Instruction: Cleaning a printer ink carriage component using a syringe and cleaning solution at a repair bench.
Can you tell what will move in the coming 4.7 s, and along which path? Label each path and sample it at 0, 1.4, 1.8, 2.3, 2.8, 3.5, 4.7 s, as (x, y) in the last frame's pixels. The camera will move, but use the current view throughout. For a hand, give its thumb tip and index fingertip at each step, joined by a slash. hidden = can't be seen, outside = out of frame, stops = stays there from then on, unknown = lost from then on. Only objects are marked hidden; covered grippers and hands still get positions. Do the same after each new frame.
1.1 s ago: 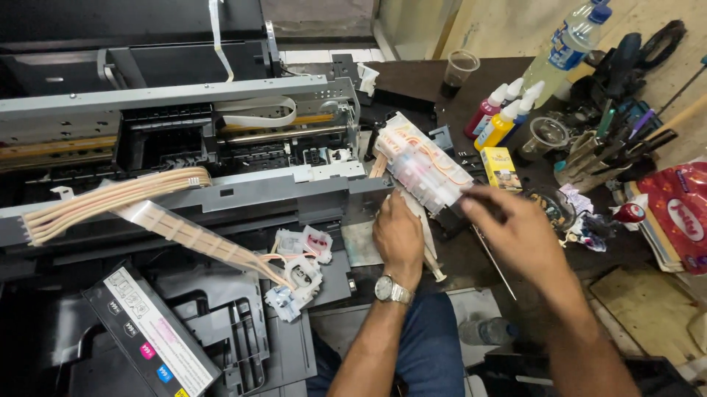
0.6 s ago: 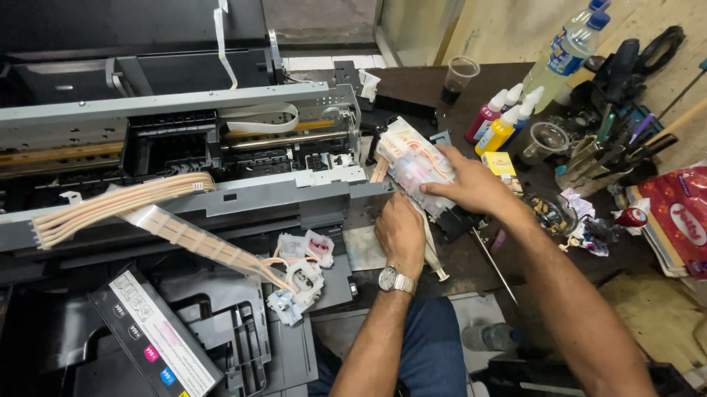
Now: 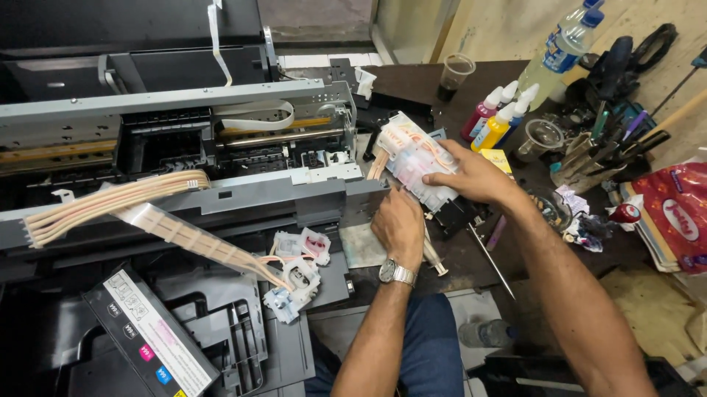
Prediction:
syringe with white plunger: (430, 253) (430, 253) (430, 253) (430, 253) (424, 233) (414, 214) (407, 217)
left hand: (404, 195)/(403, 201) (402, 192)/(403, 192) (399, 194)/(403, 192) (414, 217)/(406, 190) (454, 270)/(459, 263) (402, 220)/(415, 211) (401, 223)/(411, 214)

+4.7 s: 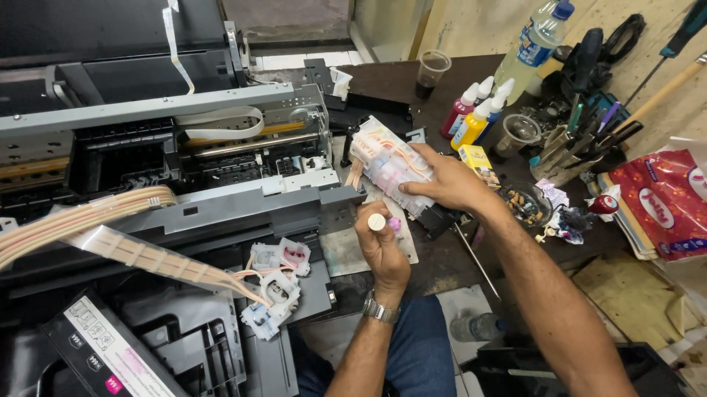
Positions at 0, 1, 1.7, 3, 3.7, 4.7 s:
translucent ink tank assembly with black base: (398, 172) (408, 168) (413, 167) (416, 162) (422, 156) (419, 161)
syringe with white plunger: (378, 224) (380, 233) hidden (415, 264) stops
left hand: (376, 227)/(386, 218) (381, 251)/(382, 229) (389, 185)/(391, 186) (397, 213)/(390, 202) (395, 235)/(392, 221) (380, 245)/(388, 224)
right hand: (401, 188)/(409, 148) (413, 154)/(410, 149) (412, 151)/(411, 140) (429, 145)/(417, 129) (438, 142)/(427, 120) (426, 148)/(427, 126)

